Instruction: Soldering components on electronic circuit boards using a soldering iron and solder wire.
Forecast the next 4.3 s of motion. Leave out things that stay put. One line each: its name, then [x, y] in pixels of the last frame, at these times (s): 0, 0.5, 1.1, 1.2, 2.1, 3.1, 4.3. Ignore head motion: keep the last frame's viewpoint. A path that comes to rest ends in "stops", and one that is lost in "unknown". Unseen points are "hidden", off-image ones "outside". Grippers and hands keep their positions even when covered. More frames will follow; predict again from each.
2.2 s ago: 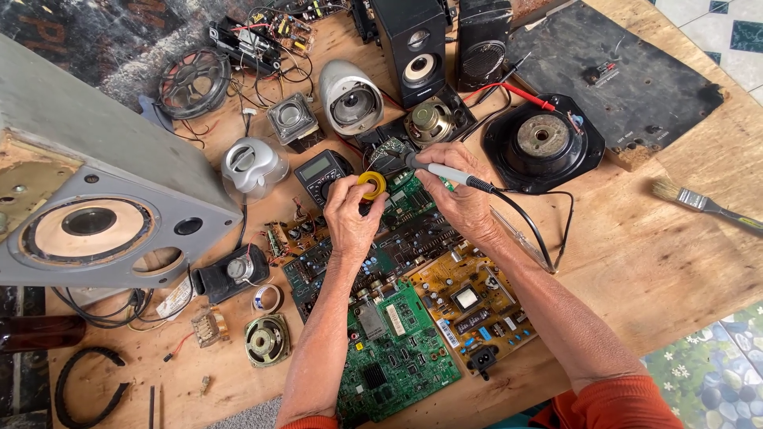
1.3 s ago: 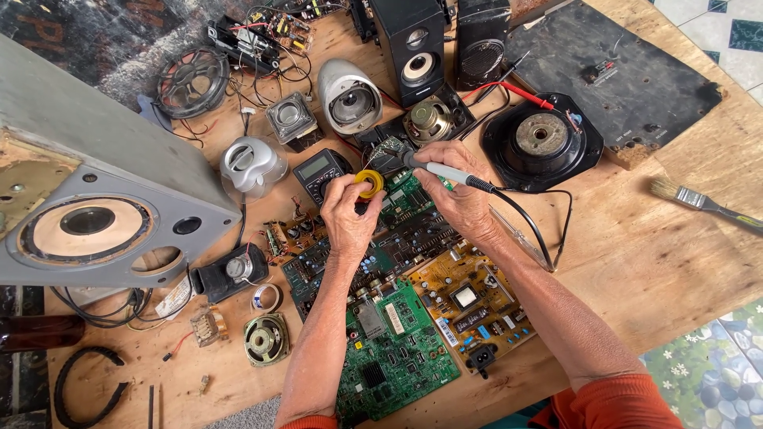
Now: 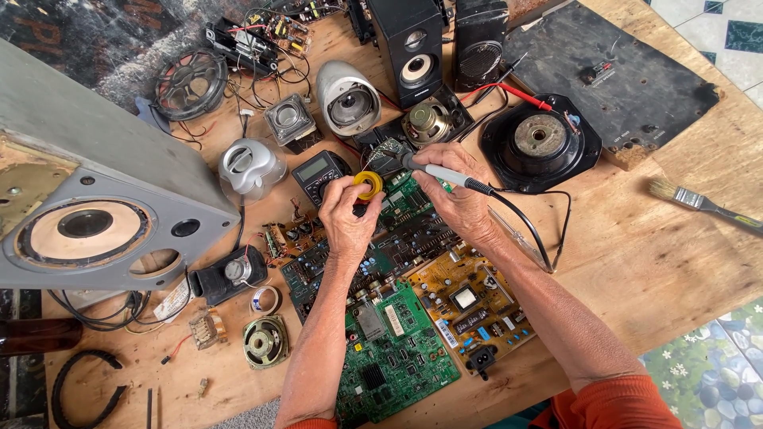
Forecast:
grey soldering iron: [441, 173] [444, 166] [445, 159] [446, 158] [446, 158] [445, 159] [441, 162]

